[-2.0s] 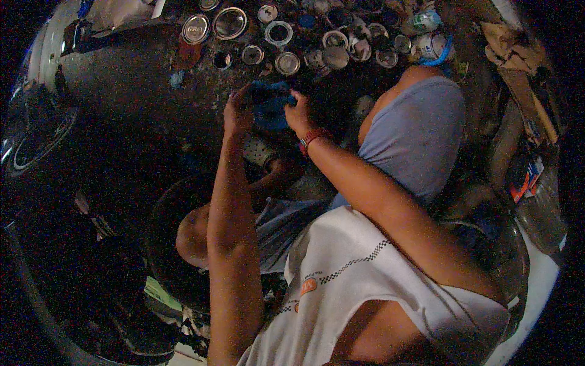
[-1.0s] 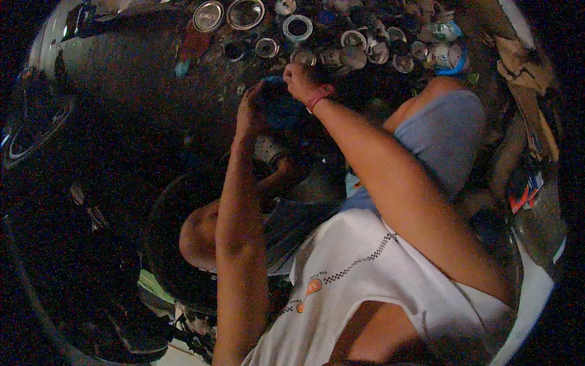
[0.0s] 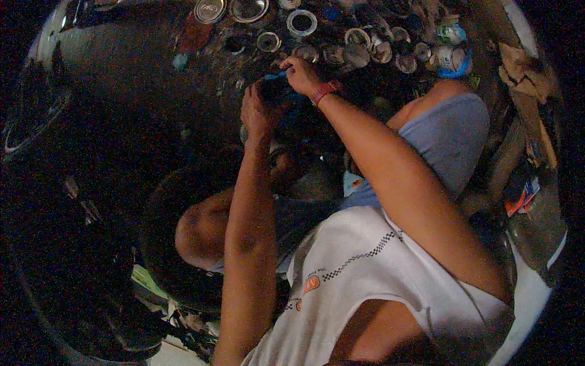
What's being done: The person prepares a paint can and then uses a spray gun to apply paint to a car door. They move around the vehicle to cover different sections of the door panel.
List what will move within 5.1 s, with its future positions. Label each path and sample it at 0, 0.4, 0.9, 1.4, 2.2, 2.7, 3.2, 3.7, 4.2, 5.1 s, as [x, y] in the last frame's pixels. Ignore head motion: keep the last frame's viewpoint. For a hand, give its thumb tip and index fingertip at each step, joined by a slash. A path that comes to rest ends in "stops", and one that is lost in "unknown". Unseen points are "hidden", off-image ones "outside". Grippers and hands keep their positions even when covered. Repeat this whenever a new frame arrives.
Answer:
blue straining cloth: [280, 93] [277, 89] [285, 82] [284, 81] [279, 88] [281, 89] [296, 68] [312, 51] stops
small cup of dark paint: hidden hidden hidden hidden [350, 78] [330, 76] [319, 52] [318, 49] [317, 46] [312, 46]
left hand: [289, 102]/[261, 81] [283, 105]/[258, 81] [287, 96]/[265, 66] [286, 94]/[264, 65] [281, 101]/[259, 74] [283, 104]/[262, 75] [296, 83]/[278, 51] [307, 66]/[293, 34] stops
right hand: [287, 68]/[282, 65] [316, 91]/[328, 85] [335, 66]/[340, 64] [333, 68]/[332, 66] [332, 81]/[351, 76] [320, 85]/[332, 58] [315, 69]/[319, 28] [332, 72]/[306, 30] [332, 60]/[304, 28] [323, 52]/[301, 32]

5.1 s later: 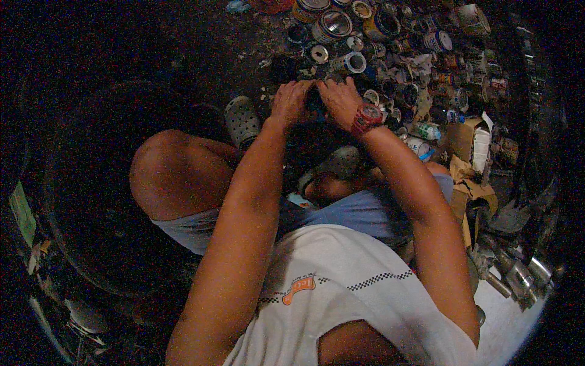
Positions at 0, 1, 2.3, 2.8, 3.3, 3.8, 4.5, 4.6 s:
blue straining cloth: [314, 103] [315, 104] [309, 102] [300, 106] [294, 112] [290, 108] [284, 113] [283, 113]
small cup of dark paint: [323, 96] [323, 93] [351, 106] [317, 108] [305, 110] hidden hidden hidden
left hand: [308, 109]/[311, 80] [307, 110]/[312, 82] [303, 116]/[306, 84] [288, 123]/[290, 87] [290, 125]/[292, 91] [290, 121]/[293, 88] [274, 94]/[274, 77] [276, 95]/[274, 77]
right hand: [328, 104]/[320, 81] [332, 94]/[326, 79] [338, 114]/[363, 97] [312, 122]/[331, 103] [310, 129]/[323, 107] [302, 106]/[307, 104] stops

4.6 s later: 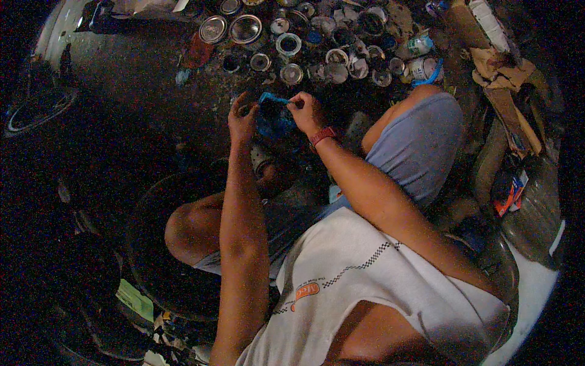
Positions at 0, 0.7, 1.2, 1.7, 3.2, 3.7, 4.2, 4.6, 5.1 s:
blue straining cloth: [274, 116] [282, 108] [278, 122] [265, 119] [359, 79] [359, 79] [359, 79] hidden hidden
metal spray gun: hidden hidden [267, 110] [268, 135] [201, 101] [347, 92] [439, 90] [448, 51] outside
round spray gun lid: hidden hidden hidden hidden hidden [394, 116] [513, 74] [498, 26] outside
left hand: [258, 105]/[248, 92] [284, 113]/[266, 94] [253, 123]/[250, 120] [262, 116]/[278, 118] [193, 121]/[211, 117] [325, 101]/[330, 99] [431, 98]/[436, 94] [439, 52]/[443, 54] outside
right hand: [287, 103]/[292, 100] [279, 106]/[289, 101] [284, 107]/[285, 102] [269, 108]/[269, 104] [327, 109]/[335, 87] [393, 125]/[397, 99] [513, 90]/[515, 64] [503, 54]/[499, 17] outside

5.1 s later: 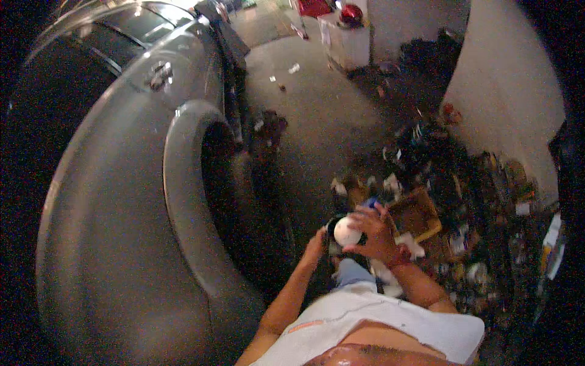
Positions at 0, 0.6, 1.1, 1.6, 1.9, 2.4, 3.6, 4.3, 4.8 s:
metal spray gun: [335, 232] [313, 138] [305, 87] [279, 60] [272, 62] [264, 48] [249, 32] [249, 29] [244, 22]
round spray gun lid: [347, 231] [316, 109] [305, 62] [280, 35] [274, 60] [265, 48] [249, 32] [249, 29] [244, 22]
left hand: [329, 232]/[340, 237] [302, 129]/[313, 137] [297, 85]/[301, 89] [274, 58]/[277, 62] [264, 59]/[267, 66] [264, 48]/[262, 50] [250, 32]/[250, 33] [251, 28]/[251, 30] [244, 22]/[243, 23]
right hand: [356, 257]/[361, 234] [318, 125]/[316, 107] [305, 67]/[300, 59] [282, 38]/[277, 32] [306, 38]/[309, 36] [327, 60]/[335, 64] [296, 29]/[300, 30] [279, 15]/[282, 16] [280, 19]/[282, 19]

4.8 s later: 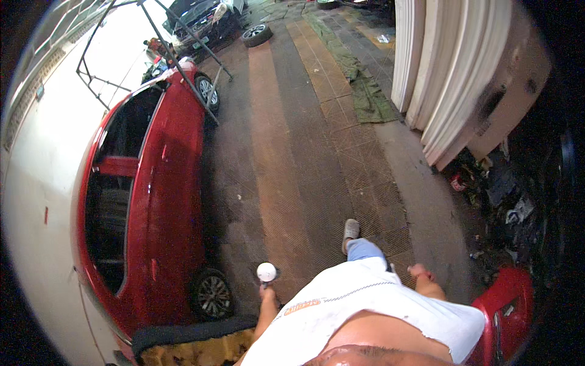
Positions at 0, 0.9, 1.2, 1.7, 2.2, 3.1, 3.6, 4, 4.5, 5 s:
metal spray gun: [268, 276] [259, 139] [264, 101] [274, 79] [262, 44] [268, 25] [264, 11] [262, 10] [254, 6] [254, 4]
round spray gun lid: [266, 272] [258, 136] [263, 98] [274, 78] [261, 43] [268, 24] [264, 11] [262, 10] [253, 6] [253, 4]
left hand: [267, 280]/[265, 280] [264, 141]/[264, 144] [263, 102]/[262, 104] [277, 76]/[277, 79] [261, 44]/[261, 46] [269, 24]/[269, 25] [262, 10]/[261, 11] [264, 9]/[264, 11] [255, 5]/[255, 7] [254, 4]/[254, 4]
right hand: [404, 269]/[409, 273] [367, 123]/[373, 128] [365, 101]/[370, 107] [330, 34]/[335, 35] [326, 38]/[331, 41] [305, 9]/[309, 10] [306, 6]/[310, 8] outside outside outside

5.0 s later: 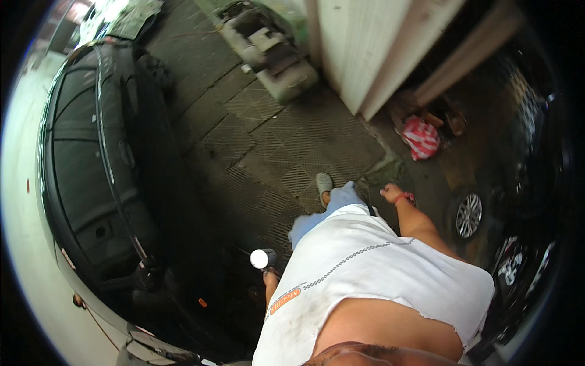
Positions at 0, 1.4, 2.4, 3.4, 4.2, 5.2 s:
metal spray gun: [266, 260] [172, 103] [126, 16] [83, 57] [71, 97] [79, 122]
round spray gun lid: [260, 259] [168, 103] [123, 18] [81, 60] [68, 99] [76, 123]
left hand: [267, 267]/[270, 267] [172, 103]/[175, 106] [123, 20]/[125, 21] [84, 57]/[85, 57] [71, 96]/[72, 95] [77, 121]/[79, 124]
right hand: [378, 194]/[383, 190] [235, 45]/[241, 46] [186, 3]/[190, 3] [145, 21]/[148, 21] [93, 72]/[94, 73] [94, 99]/[97, 97]

